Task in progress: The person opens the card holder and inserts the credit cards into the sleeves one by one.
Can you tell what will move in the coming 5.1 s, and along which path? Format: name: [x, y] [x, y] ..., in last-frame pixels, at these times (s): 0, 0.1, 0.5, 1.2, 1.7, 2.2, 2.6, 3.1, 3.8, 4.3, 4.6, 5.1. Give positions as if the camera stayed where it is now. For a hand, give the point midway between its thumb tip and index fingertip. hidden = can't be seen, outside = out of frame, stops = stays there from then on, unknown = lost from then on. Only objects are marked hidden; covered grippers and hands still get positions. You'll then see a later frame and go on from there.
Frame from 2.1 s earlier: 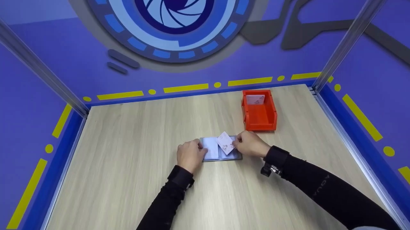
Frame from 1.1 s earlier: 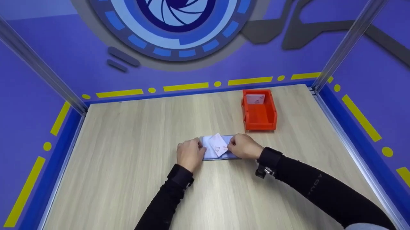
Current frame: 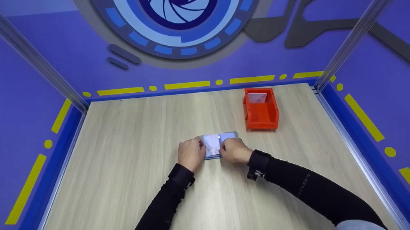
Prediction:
right hand: [225, 155] [223, 155] [221, 156] [231, 137] [236, 139] [235, 139] [235, 138] [233, 134] [229, 135] [220, 133] [217, 135] [212, 139]

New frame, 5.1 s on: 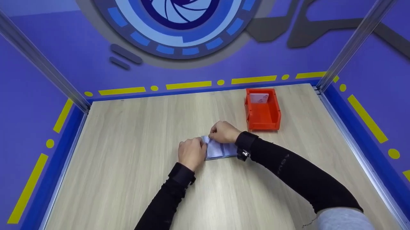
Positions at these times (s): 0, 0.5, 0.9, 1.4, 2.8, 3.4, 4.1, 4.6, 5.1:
right hand: [213, 140] [219, 135] [225, 140] [235, 137] [269, 98] [267, 99] [268, 97] stops

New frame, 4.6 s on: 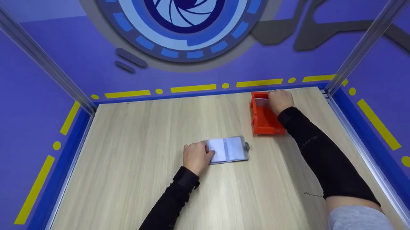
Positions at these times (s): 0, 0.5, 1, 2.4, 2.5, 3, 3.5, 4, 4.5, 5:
pale pink credit card: [263, 102] [263, 101] [265, 100] [262, 87] [261, 84] [242, 104] [231, 138] [232, 145] [229, 146] [226, 147]
right hand: [273, 100] [275, 98] [277, 95] [272, 99] [271, 98] [253, 117] [242, 143] [243, 152] [239, 153] [237, 155]

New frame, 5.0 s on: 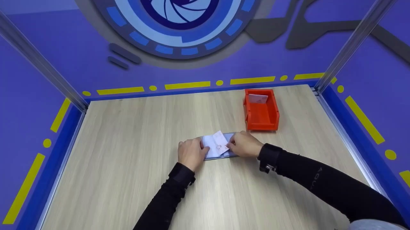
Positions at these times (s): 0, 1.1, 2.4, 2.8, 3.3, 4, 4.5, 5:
pale pink credit card: [220, 142] [215, 145] [212, 147] [212, 146] [212, 146] [222, 145] [218, 145] hidden
left hand: [208, 151] [206, 150] [208, 149] [209, 151] [209, 150] [213, 149] [211, 147] [202, 140]
right hand: [231, 150] [228, 153] [236, 137] [241, 145] [250, 145] [245, 136] [223, 135] [215, 141]

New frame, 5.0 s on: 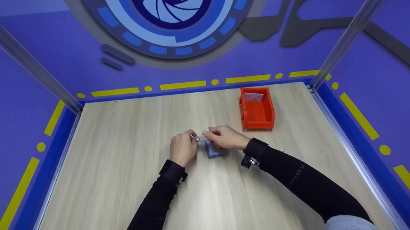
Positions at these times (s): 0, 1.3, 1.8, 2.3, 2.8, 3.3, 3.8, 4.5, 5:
gray card holder with clear sleeves: [215, 147] [214, 143] [216, 143] [219, 135] [220, 123] [208, 137] [211, 144] stops
left hand: [198, 140] [205, 147] [205, 148] [208, 144] [208, 143] [201, 141] [204, 144] [207, 147] [206, 146]
right hand: [211, 141] [222, 141] [222, 140] [224, 131] [221, 127] [211, 143] [214, 144] [226, 150] [225, 151]

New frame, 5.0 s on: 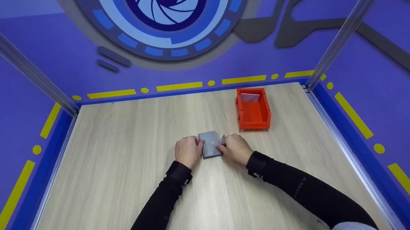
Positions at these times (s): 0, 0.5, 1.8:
right hand: [222, 152] [224, 148] [215, 145]

